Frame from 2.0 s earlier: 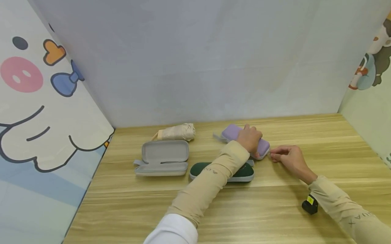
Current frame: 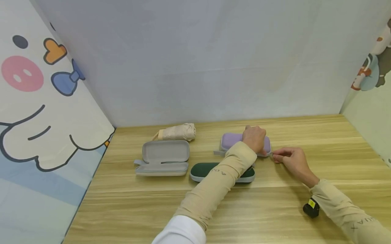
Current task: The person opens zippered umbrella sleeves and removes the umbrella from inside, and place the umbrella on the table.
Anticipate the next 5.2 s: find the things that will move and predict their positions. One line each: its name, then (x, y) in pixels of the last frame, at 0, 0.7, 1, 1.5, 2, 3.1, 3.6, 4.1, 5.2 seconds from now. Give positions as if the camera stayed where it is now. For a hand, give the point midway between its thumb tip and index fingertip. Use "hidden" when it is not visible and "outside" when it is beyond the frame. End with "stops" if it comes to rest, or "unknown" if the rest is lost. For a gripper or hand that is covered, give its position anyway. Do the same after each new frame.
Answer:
left hand: (257, 145) (242, 145) (230, 143) (227, 142) (227, 142) (227, 143) (228, 141) (228, 140) (232, 137)
right hand: (267, 153) (264, 153) (264, 153) (264, 153) (261, 153) (253, 152) (249, 152) (243, 152) (261, 125)

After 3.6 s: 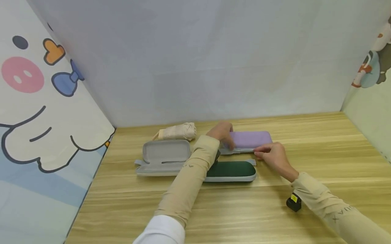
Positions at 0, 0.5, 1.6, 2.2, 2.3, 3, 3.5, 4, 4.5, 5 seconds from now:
purple zippered umbrella case: (247, 142) (247, 141) (251, 141) (254, 147) (254, 147) (253, 149) (253, 149) (253, 149) (251, 143) (250, 141)
folded lavender umbrella: hidden hidden hidden (252, 138) (252, 138) (250, 139) (252, 139) (252, 137) (264, 123) (279, 120)
left hand: (229, 140) (228, 139) (232, 136) (234, 147) (234, 147) (233, 147) (234, 147) (233, 146) stops
right hand: (249, 151) (244, 150) (261, 124) (258, 135) (259, 135) (258, 138) (257, 139) (255, 133) (271, 120) (286, 116)

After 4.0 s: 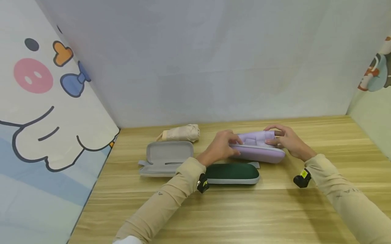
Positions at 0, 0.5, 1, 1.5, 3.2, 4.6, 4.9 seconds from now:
purple zippered umbrella case: (257, 151) (255, 146) (253, 143) (252, 141) stops
folded lavender umbrella: (255, 139) (268, 125) (283, 123) (300, 127) (312, 144) stops
left hand: (237, 148) (235, 147) (234, 149) (233, 149) (231, 146) (206, 166) (207, 170)
right hand: (259, 135) (276, 122) (291, 119) (308, 122) (313, 136) (266, 146) (257, 156)

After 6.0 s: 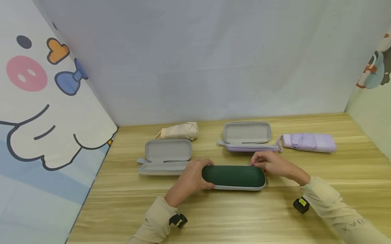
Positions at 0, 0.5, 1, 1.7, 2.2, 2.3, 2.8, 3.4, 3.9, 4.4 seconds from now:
right hand: (248, 162) (249, 163) (253, 164) (257, 167) (259, 169) (258, 169) (260, 171) (263, 175) (263, 179) (263, 181)

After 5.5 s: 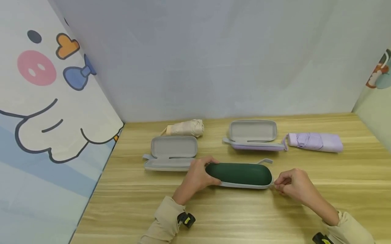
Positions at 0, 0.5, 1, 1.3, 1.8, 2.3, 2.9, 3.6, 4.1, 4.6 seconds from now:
right hand: (268, 183) (267, 186) (265, 188) (263, 189) (260, 190) (255, 190) (252, 189) (248, 190) (246, 189) (243, 189)

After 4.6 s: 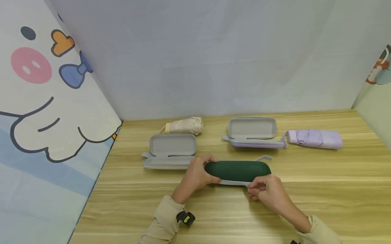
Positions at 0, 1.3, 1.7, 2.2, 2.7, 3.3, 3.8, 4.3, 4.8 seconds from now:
left hand: (217, 168) (215, 170) (215, 170) (214, 170) (214, 170) (214, 170) (215, 171) (215, 176) (213, 181)
right hand: (243, 187) (235, 186) (231, 185) (230, 186) (227, 185) (223, 184) (221, 184) (221, 187) (221, 191)

